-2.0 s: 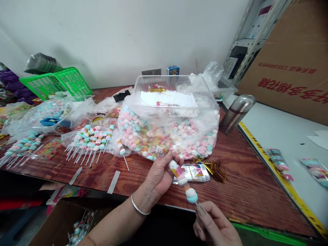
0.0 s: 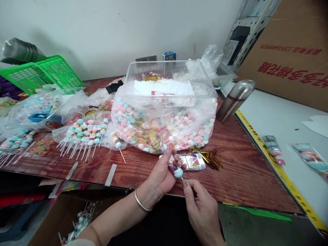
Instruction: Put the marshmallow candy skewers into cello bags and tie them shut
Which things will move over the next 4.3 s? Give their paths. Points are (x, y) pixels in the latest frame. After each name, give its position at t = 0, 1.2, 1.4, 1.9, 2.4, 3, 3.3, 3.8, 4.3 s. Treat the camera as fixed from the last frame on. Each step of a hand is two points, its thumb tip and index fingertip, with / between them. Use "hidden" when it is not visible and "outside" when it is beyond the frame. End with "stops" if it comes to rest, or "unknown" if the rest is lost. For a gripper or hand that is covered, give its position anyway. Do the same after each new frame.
printed clear cello bag: (171, 158) (169, 153) (176, 154) (182, 152) (185, 154) (188, 160) (178, 152) (170, 146) (176, 148)
marshmallow candy skewer: (173, 163) (171, 156) (179, 158) (183, 156) (186, 158) (188, 165) (178, 155) (170, 150) (174, 150)
left hand: (171, 146)/(175, 151) (184, 158)/(190, 157) (191, 164)/(195, 157) (190, 167)/(195, 170) (189, 167)/(191, 173) (193, 180)/(198, 181) (183, 164)/(186, 167) (174, 158)/(174, 161) (173, 158)/(171, 160)
right hand: (184, 184)/(182, 189) (183, 176)/(190, 162) (189, 175)/(185, 165) (187, 174)/(182, 178) (187, 174)/(182, 181) (191, 179)/(188, 192) (194, 177)/(192, 187) (225, 158)/(222, 160) (229, 163)/(228, 164)

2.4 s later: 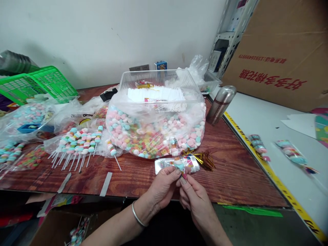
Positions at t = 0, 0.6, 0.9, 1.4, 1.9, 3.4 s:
printed clear cello bag: (178, 156) (181, 162) (171, 155) (163, 150) (170, 151) (183, 147)
marshmallow candy skewer: (179, 161) (181, 167) (171, 158) (164, 153) (168, 154) (181, 150)
gold twist tie: hidden hidden hidden hidden (214, 164) (176, 164)
left hand: (182, 169)/(185, 175) (186, 182)/(191, 182) (177, 167)/(179, 169) (168, 161)/(168, 165) (167, 161)/(166, 163) (176, 157)/(176, 161)
right hand: (181, 177)/(177, 184) (184, 181)/(183, 195) (188, 179)/(187, 189) (216, 158)/(215, 161) (221, 163)/(220, 164) (179, 161)/(181, 158)

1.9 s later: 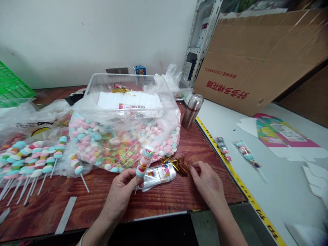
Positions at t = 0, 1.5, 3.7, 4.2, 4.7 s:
printed clear cello bag: (145, 163) (158, 157) hidden hidden hidden
marshmallow candy skewer: (143, 166) (156, 161) hidden hidden hidden
gold twist tie: (189, 169) (150, 177) hidden hidden hidden
left hand: (141, 175)/(141, 177) (150, 170)/(151, 174) unknown
right hand: (194, 167)/(193, 168) (153, 173)/(156, 169) (155, 177)/(156, 175) (149, 171)/(148, 173) (151, 178)/(153, 169)

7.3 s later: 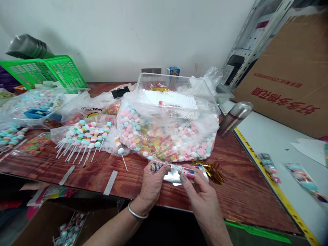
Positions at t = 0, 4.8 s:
printed clear cello bag: (173, 171) (173, 162)
left hand: (169, 165)/(165, 167) (182, 157)/(181, 163)

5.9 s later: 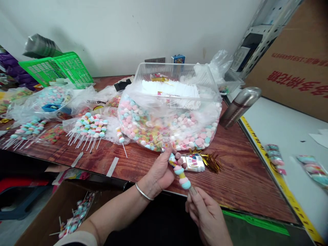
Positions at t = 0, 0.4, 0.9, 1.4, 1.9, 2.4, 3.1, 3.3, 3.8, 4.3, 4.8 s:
printed clear cello bag: (170, 150) (169, 152) (171, 157) (172, 159) (173, 161) (173, 155) (181, 154) (182, 154) (181, 157) (193, 162) (200, 155)
marshmallow candy skewer: (180, 174) (177, 172) (177, 169) (176, 170) (175, 164) (175, 158) (183, 158) (184, 157) (181, 161) (190, 161) (197, 155)
gold twist tie: hidden hidden hidden hidden hidden hidden hidden hidden hidden (217, 160) (196, 152)
left hand: (172, 143)/(175, 152) (171, 143)/(174, 152) (175, 147)/(179, 150) (171, 142)/(173, 146) (175, 146)/(177, 152) (189, 159)/(191, 166) (195, 171)/(199, 163) (193, 169)/(199, 167) (188, 173)/(193, 179) (180, 159)/(187, 164) (179, 154)/(187, 154)
right hand: (191, 187)/(188, 203) (185, 192)/(186, 202) (183, 184)/(182, 189) (184, 190)/(184, 196) (187, 187)/(185, 183) (187, 175)/(182, 174) (192, 176)/(186, 172) (190, 177)/(184, 174) (193, 177)/(189, 189) (224, 158)/(222, 163) (202, 158)/(199, 162)

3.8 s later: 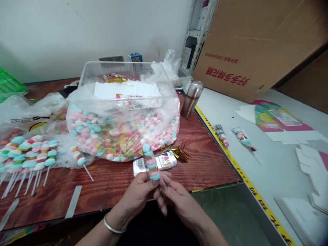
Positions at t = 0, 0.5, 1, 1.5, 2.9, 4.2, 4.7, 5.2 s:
printed clear cello bag: (151, 163) (163, 162) (168, 153) (167, 148) (158, 148) outside hidden hidden
marshmallow candy skewer: (152, 167) (161, 163) (166, 153) (165, 150) (157, 152) outside hidden hidden
gold twist tie: hidden (184, 151) (163, 153) (156, 158) (154, 166) hidden hidden hidden
left hand: (158, 179)/(165, 182) (151, 164)/(158, 167) (150, 159)/(157, 155) (154, 157)/(157, 155) (148, 160)/(162, 150) outside (44, 224)/(39, 222) (134, 176)/(138, 171)
right hand: (165, 180)/(164, 193) (189, 147)/(189, 152) (169, 157)/(168, 161) (158, 161)/(159, 162) (161, 167)/(157, 163) (146, 185)/(148, 184) (167, 163)/(168, 161) (145, 160)/(146, 163)

